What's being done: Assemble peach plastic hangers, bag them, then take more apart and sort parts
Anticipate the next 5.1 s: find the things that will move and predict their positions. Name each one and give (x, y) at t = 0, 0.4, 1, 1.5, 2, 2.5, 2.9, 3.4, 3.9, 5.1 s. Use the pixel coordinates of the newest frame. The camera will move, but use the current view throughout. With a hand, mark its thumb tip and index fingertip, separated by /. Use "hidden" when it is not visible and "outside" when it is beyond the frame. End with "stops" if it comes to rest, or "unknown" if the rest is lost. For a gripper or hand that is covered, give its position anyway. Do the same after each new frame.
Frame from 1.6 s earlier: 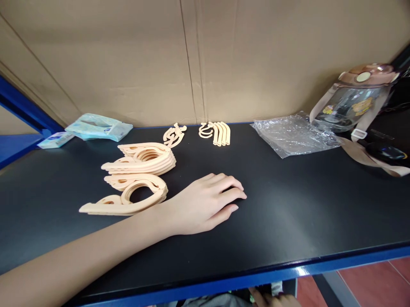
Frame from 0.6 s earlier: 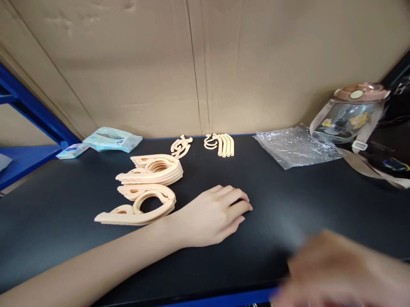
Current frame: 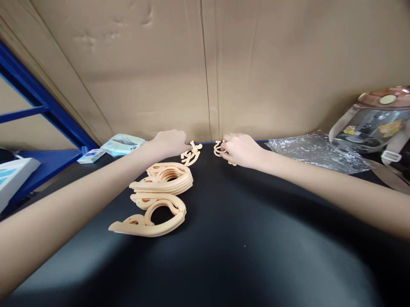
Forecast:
peach plastic hanger hook: (217, 153) (216, 150) (232, 207) (241, 217) (242, 219) (243, 221) (245, 223) (245, 222) (255, 222) (249, 218)
peach notched hanger end piece: hidden hidden hidden hidden (175, 149) (215, 148) (222, 187) (222, 207) (242, 206) (223, 212)
peach notched hanger end piece: hidden hidden hidden hidden (187, 148) (215, 176) (228, 217) (234, 222) stops
left hand: (195, 148)/(185, 151) (196, 154)/(184, 158) (191, 158)/(186, 157) (193, 144)/(185, 149) (191, 148)/(184, 150) (214, 165)/(207, 159) (229, 201)/(218, 198) (234, 182)/(226, 190) (242, 189)/(238, 183) (203, 189)/(218, 189)
right hand: (222, 151)/(227, 153) (219, 148)/(226, 155) (239, 206)/(242, 210) (255, 220)/(253, 225) (255, 222)/(254, 224) (255, 225)/(251, 226) (255, 225)/(251, 226) (256, 224)/(254, 224) (255, 230)/(255, 226) (250, 242)/(246, 238)

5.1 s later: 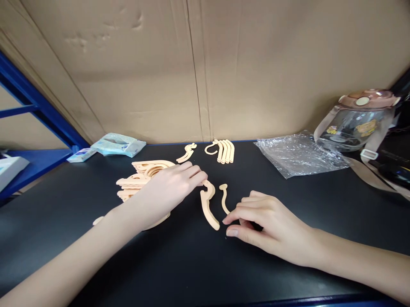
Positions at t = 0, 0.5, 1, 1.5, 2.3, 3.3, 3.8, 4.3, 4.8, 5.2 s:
peach plastic hanger hook: (225, 208) (225, 208) (225, 208) (225, 208) (225, 208) (225, 208) (225, 208) (233, 238) (238, 240) (239, 189)
peach curved hanger arm: (228, 152) (228, 152) (228, 152) (226, 149) (237, 160) (239, 171) (236, 178) stops
peach curved hanger arm: (232, 151) (232, 151) (232, 151) (230, 147) (240, 156) (240, 166) (237, 173) stops
peach notched hanger end piece: (206, 207) (206, 212) (208, 224) (202, 188) (202, 188) (208, 191) (207, 189) (196, 188) stops
peach notched hanger end piece: (211, 213) (211, 213) (212, 217) (207, 187) (208, 186) (214, 188) (212, 187) (202, 190) stops
left hand: (187, 185)/(203, 185) (192, 186)/(202, 187) (194, 195)/(207, 190) (205, 215)/(215, 200) (233, 250)/(235, 210) (236, 250)/(231, 213) (233, 246)/(230, 209) (219, 226)/(231, 208) (223, 228)/(230, 233) (226, 218)/(226, 224)
right hand: (226, 232)/(225, 230) (229, 229)/(227, 233) (235, 197)/(236, 197) (230, 173)/(226, 162) (250, 186)/(243, 177) (257, 187)/(251, 187) (249, 199)/(244, 196) (252, 217)/(248, 229) (252, 210)/(241, 206) (244, 248)/(221, 221)

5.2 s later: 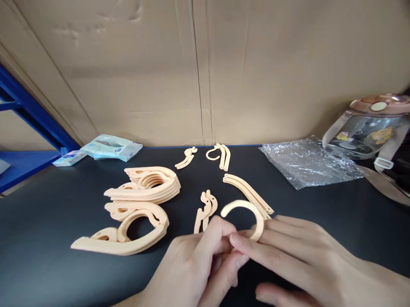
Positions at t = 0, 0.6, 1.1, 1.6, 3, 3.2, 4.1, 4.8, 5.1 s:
peach plastic hanger hook: (255, 213) (264, 187) (265, 229) (265, 198) (264, 187) (259, 195) (257, 197) (252, 203) (253, 202)
peach curved hanger arm: (245, 191) (245, 191) (248, 242) (235, 247) (240, 243) (241, 248) (240, 241) (241, 243) (240, 249)
left hand: (236, 247)/(237, 257) (213, 235)/(233, 224) (221, 229)/(228, 211) (257, 303)/(241, 265) (236, 248)/(234, 262) (240, 251)/(227, 268) (234, 244)/(233, 259) (232, 248)/(236, 258) (240, 255)/(246, 250)
right hand: (263, 295)/(231, 255) (264, 195)/(256, 191) (262, 226)/(250, 225) (265, 196)/(257, 197) (265, 198)/(250, 176) (262, 203)/(248, 184) (260, 204)/(245, 186) (254, 212)/(241, 201) (254, 216)/(243, 210)

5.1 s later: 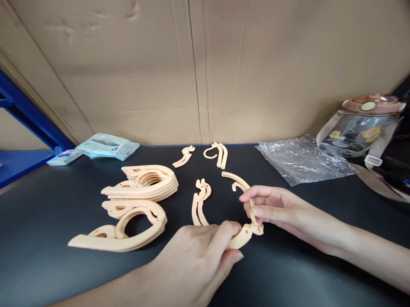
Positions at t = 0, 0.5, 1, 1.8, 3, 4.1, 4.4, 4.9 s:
peach plastic hanger hook: (249, 198) (247, 207) (253, 202) (254, 202) (220, 182) (229, 191) (231, 189) (244, 213)
peach curved hanger arm: (237, 241) (241, 250) (237, 249) (231, 254) (194, 263) (203, 266) (208, 262) (210, 293)
peach curved hanger arm: (240, 180) (240, 180) (240, 180) (240, 180) (252, 224) (253, 233) (253, 233) (253, 195)
left hand: (237, 247)/(242, 243) (242, 257)/(243, 251) (241, 253)/(250, 228) (239, 259)/(245, 247) (226, 204)/(236, 213) (233, 217)/(240, 214) (240, 225)/(244, 216) (244, 243)/(257, 228)
right hand: (250, 210)/(240, 205) (248, 216)/(239, 211) (251, 216)/(246, 211) (248, 218)/(237, 205) (256, 232)/(268, 238) (261, 237)/(275, 249) (260, 233)/(276, 250) (249, 212)/(250, 171)

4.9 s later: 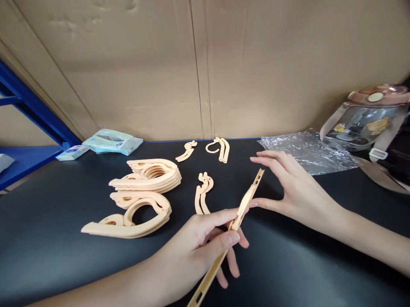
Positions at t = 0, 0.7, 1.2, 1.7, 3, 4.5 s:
peach plastic hanger hook: (245, 203) (236, 185) (258, 163) (248, 185) (253, 191) (253, 196)
peach curved hanger arm: (212, 273) (221, 258) (250, 229) (257, 221) (258, 219) (258, 227)
peach curved hanger arm: (254, 186) (244, 180) (260, 157) (253, 181) (247, 176) (243, 180)
peach notched hanger end piece: (199, 193) (199, 193) (199, 193) (199, 193) (207, 186) (228, 233)
left hand: (244, 229)/(257, 217) (240, 223)/(240, 193) (234, 243)/(253, 229) (227, 221)/(240, 218) (210, 213)/(207, 212) (238, 237)/(227, 245)
right hand: (250, 202)/(251, 164) (252, 221)/(238, 189) (265, 180)/(268, 180) (269, 188)/(253, 183) (254, 229)/(247, 225) (265, 244)/(249, 230)

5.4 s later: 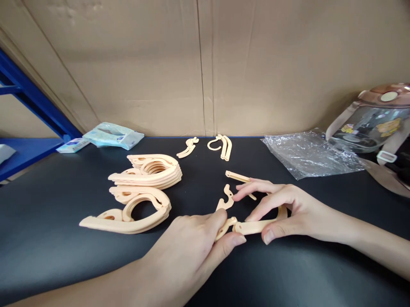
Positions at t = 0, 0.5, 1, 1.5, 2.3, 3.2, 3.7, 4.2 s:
peach plastic hanger hook: (252, 196) (253, 200) (252, 191) (250, 188) (247, 190) (238, 190) (233, 189) (225, 191)
peach curved hanger arm: (258, 227) (259, 231) (270, 237) (276, 244) (259, 226) (234, 201) (216, 178) (211, 178)
peach curved hanger arm: (243, 178) (243, 180) (243, 178) (260, 182) (252, 182) (262, 218) (235, 201) (232, 200)
peach notched hanger end piece: (225, 227) (231, 236) (248, 257) (246, 221) (233, 213) (245, 182) (231, 176) (225, 177)
peach notched hanger end piece: (224, 203) (224, 203) (224, 203) (224, 203) (224, 203) (262, 280) (239, 278) (233, 249)
left hand: (236, 229)/(223, 248) (237, 239)/(219, 248) (235, 258)/(230, 263) (222, 242)/(243, 252) (220, 224)/(242, 223) (259, 293)/(255, 264) (226, 220)/(228, 205) (213, 213)/(216, 212)
right hand: (263, 247)/(247, 229) (263, 251)/(248, 236) (260, 198)/(253, 205) (255, 189)/(245, 188) (261, 193)/(240, 187) (257, 199)/(239, 187) (254, 225)/(242, 215) (267, 234)/(260, 246)

